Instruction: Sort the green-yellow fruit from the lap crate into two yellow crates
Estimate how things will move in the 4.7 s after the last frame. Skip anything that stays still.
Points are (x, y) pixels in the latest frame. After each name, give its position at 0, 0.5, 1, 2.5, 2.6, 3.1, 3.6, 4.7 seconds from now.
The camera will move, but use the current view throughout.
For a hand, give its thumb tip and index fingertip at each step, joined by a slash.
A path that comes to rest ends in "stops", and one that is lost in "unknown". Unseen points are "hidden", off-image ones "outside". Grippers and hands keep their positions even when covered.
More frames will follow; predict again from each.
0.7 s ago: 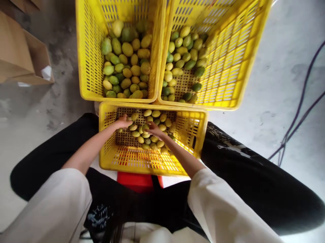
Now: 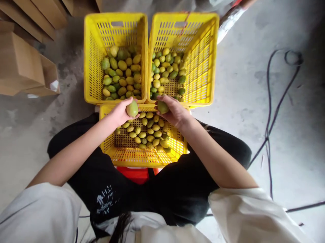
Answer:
pale green-yellow fruit: (132, 109) (134, 107) (134, 106) (134, 104) stops
green oval fruit: (162, 107) (156, 104) (158, 103) (159, 101) stops
left hand: (134, 96)/(137, 100) (141, 95)/(139, 99) (138, 90)/(138, 94) (136, 93)/(138, 93) (138, 90)/(138, 93) (134, 90)/(136, 92) (137, 90)/(138, 93) (140, 91)/(136, 93)
right hand: (154, 93)/(157, 96) (153, 89)/(148, 96) (154, 92)/(152, 95) (158, 90)/(154, 94) (156, 89)/(155, 93) (160, 88)/(156, 92) (155, 89)/(155, 92) (162, 89)/(159, 91)

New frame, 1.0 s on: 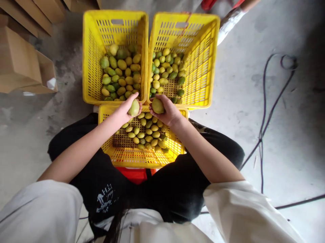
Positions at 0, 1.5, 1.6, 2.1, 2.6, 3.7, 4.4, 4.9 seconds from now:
left hand: (139, 92)/(138, 96) (136, 94)/(138, 95) (138, 92)/(138, 95) (134, 92)/(136, 94) (137, 92)/(139, 95) (141, 93)/(136, 95) (138, 93)/(137, 95) (132, 98)/(136, 96)
right hand: (154, 94)/(152, 98) (158, 93)/(154, 96) (157, 91)/(155, 95) (161, 90)/(156, 94) (155, 91)/(155, 94) (162, 91)/(159, 94) (156, 92)/(155, 94) (157, 93)/(156, 96)

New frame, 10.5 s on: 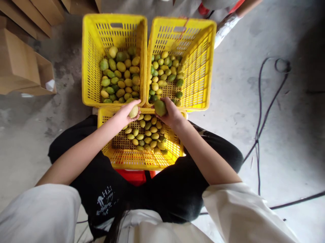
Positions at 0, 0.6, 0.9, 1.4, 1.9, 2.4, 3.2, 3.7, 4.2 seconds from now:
left hand: (141, 100)/(137, 102) (138, 102)/(139, 103) (141, 101)/(136, 102) (133, 104)/(137, 102) (139, 103)/(134, 103) (133, 106)/(135, 104) (135, 103)/(133, 103) stops
right hand: (159, 97)/(156, 101) (160, 95)/(156, 101) (155, 98)/(155, 100) (157, 97)/(153, 101) (152, 99)/(152, 102) (156, 99)/(151, 102) (156, 99)/(153, 101) (152, 100)/(152, 103) unknown

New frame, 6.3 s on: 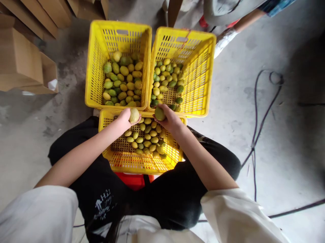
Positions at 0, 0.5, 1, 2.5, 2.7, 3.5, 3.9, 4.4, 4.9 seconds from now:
left hand: (132, 110)/(133, 107) (138, 106)/(134, 107) (138, 108)/(138, 108) (139, 99)/(139, 101) (139, 101)/(137, 101) (136, 100)/(140, 102) (143, 103)/(140, 104) (136, 99)/(141, 103) (132, 104)/(138, 103)

